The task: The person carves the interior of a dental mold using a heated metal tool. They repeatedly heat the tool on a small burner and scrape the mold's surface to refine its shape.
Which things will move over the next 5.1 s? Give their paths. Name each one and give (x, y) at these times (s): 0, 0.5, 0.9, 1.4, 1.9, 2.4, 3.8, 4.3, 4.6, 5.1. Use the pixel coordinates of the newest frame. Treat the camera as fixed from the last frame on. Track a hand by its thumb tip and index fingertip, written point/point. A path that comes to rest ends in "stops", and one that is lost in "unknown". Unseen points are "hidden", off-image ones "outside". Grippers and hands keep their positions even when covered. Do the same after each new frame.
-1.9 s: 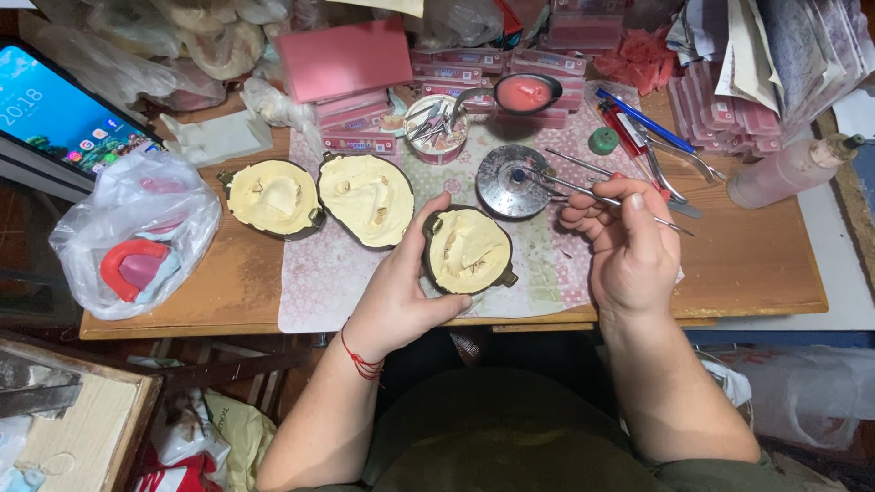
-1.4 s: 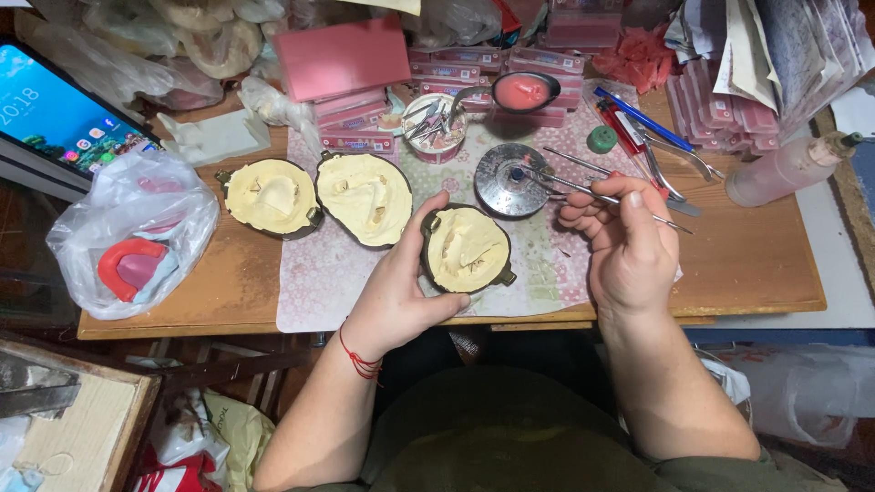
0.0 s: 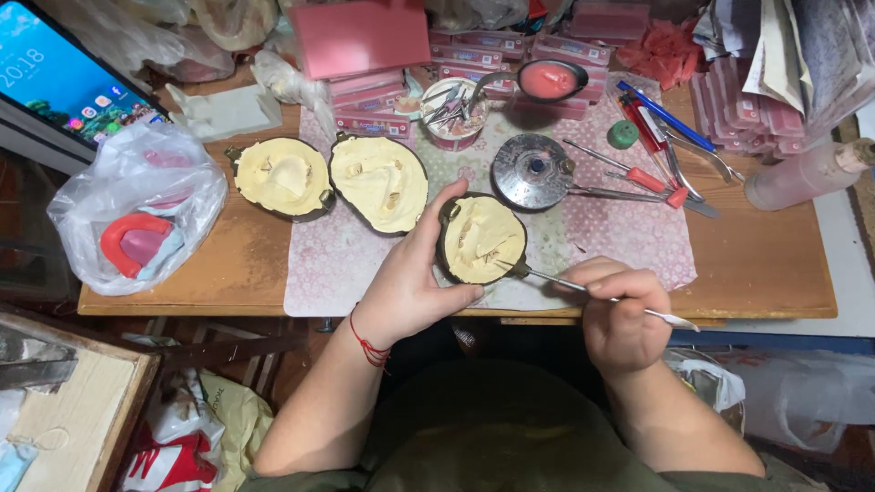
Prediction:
double-ended metal carving tool: (599, 292) (580, 295) (574, 310) (532, 288) (535, 276) (537, 264) (584, 286) (581, 282) (580, 279) (575, 275)
right hand: (642, 306)/(596, 295) (612, 307)/(576, 297) (575, 319)/(558, 308) (515, 278)/(525, 290) (511, 263)/(503, 277) (521, 257)/(515, 259) (595, 288)/(567, 280) (588, 278)/(563, 278) (572, 270)/(552, 270) (555, 265)/(534, 267)

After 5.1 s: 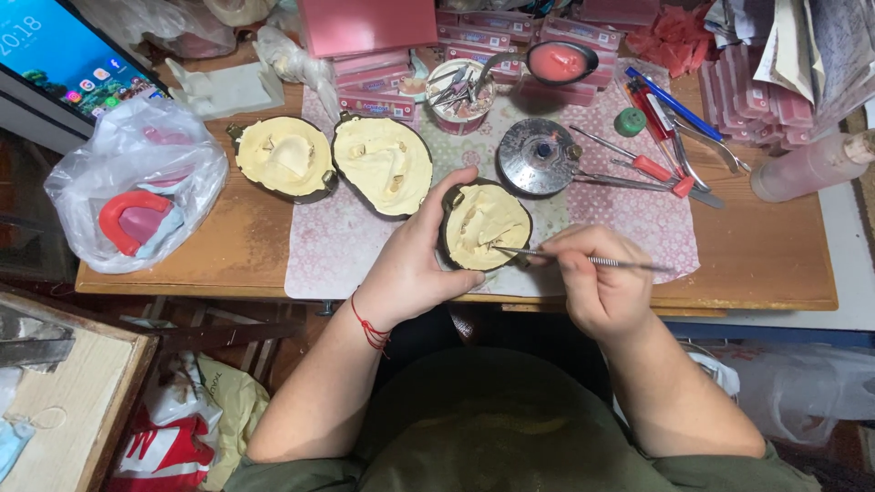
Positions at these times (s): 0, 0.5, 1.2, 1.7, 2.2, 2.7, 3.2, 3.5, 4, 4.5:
double-ended metal carving tool: (582, 260) (571, 302) (585, 289) (655, 196) (649, 171) (649, 175) stops
left hand: (479, 280)/(473, 167) (479, 280)/(475, 168) (477, 283)/(477, 171) (464, 284)/(465, 178) (480, 291)/(465, 170) (480, 288)/(478, 187) (480, 286)/(478, 184) (479, 285)/(477, 185) (475, 282)/(472, 183) (475, 280)/(470, 181)
right hand: (563, 249)/(541, 251) (574, 312)/(541, 290) (588, 293)/(558, 283) (685, 186)/(651, 182) (670, 157)/(627, 150) (681, 167)/(635, 157) (678, 168)/(632, 159) (674, 172)/(633, 160) (671, 172)/(634, 159) (672, 175)/(637, 166)

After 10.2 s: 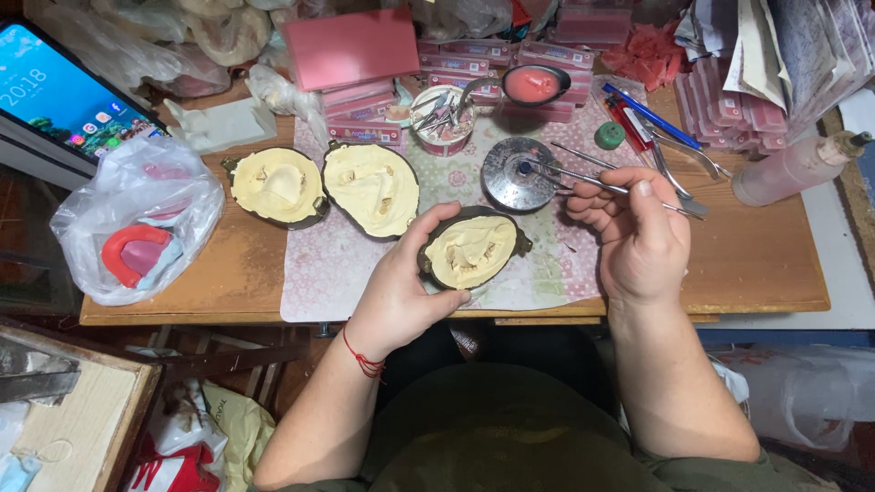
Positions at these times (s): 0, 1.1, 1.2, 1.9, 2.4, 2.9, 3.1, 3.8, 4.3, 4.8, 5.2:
double-ended metal carving tool: (621, 191) (620, 190) (620, 189) (621, 192) (621, 191) (621, 190) (622, 190) (622, 191) (631, 201) (574, 296) (569, 294)
right hand: (644, 185)/(611, 177) (645, 184)/(612, 176) (645, 184)/(612, 177) (643, 185)/(611, 177) (645, 185)/(612, 178) (651, 185)/(613, 177) (652, 185)/(614, 177) (650, 185)/(613, 178) (668, 200)/(622, 188) (603, 299)/(573, 295) (594, 299)/(567, 296)

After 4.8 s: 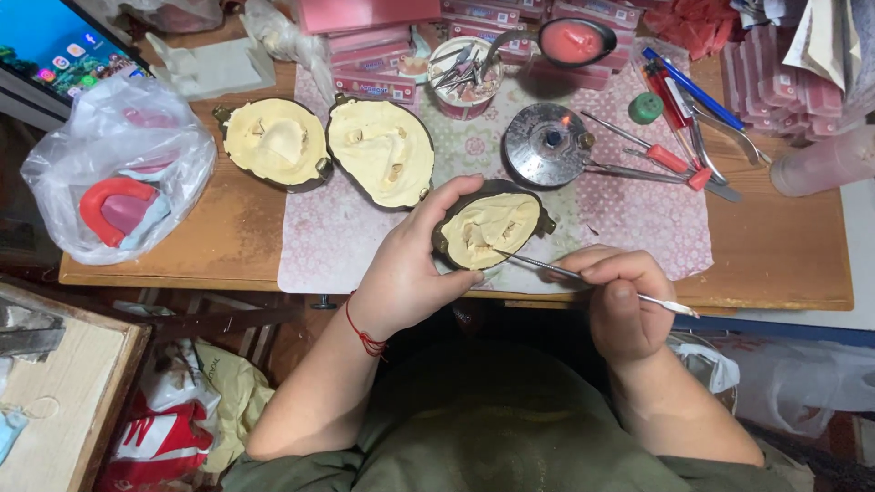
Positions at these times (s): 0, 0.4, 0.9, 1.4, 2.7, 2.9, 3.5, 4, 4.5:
double-ended metal carving tool: (595, 280) (590, 278) (589, 280) (573, 250) (563, 226) (573, 223) (592, 259) (597, 254) (599, 257)
right hand: (628, 286)/(593, 280) (619, 285)/(586, 280) (589, 276)/(570, 282) (547, 238)/(546, 253) (539, 217)/(532, 236) (549, 215)/(547, 250) (596, 256)/(544, 249) (604, 261)/(553, 250) (607, 262)/(559, 253)

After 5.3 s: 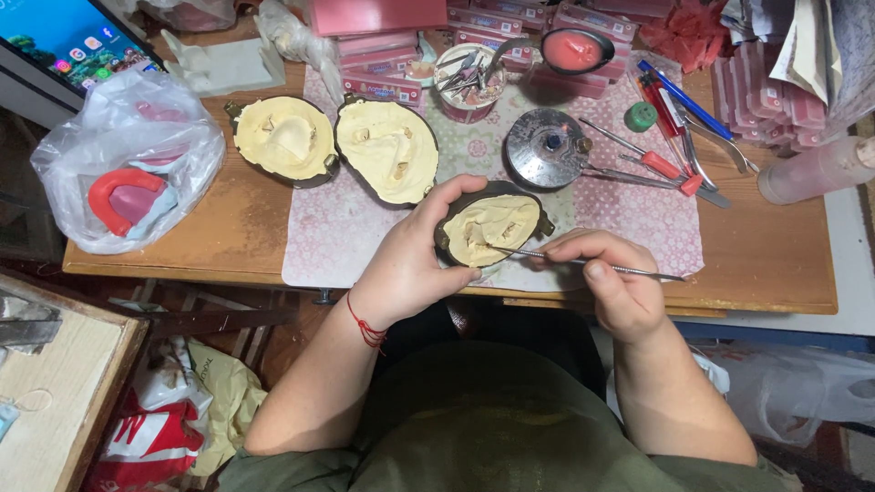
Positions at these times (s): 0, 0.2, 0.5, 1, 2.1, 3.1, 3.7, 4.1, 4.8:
dental mold in dark metal flask: (491, 225) (492, 226) (491, 225) (494, 230) (487, 232) (466, 220) (470, 225) (473, 228) (480, 224)
double-ended metal carving tool: (587, 262) (589, 265) (592, 277) (598, 305) (793, 231) (703, 226) hidden hidden (651, 153)
left hand: (478, 274)/(483, 176) (477, 274)/(482, 177) (477, 274)/(482, 176) (480, 279)/(488, 186) (470, 279)/(470, 197) (472, 276)/(432, 181) (474, 274)/(444, 189) (463, 281)/(450, 190) (471, 275)/(456, 188)
right hand: (594, 265)/(556, 258) (593, 271)/(560, 260) (598, 284)/(562, 271) (577, 308)/(554, 292) (782, 220)/(772, 204) (701, 226)/(705, 215) (719, 149)/(718, 144) (670, 169)/(673, 161) (688, 204)/(685, 182)

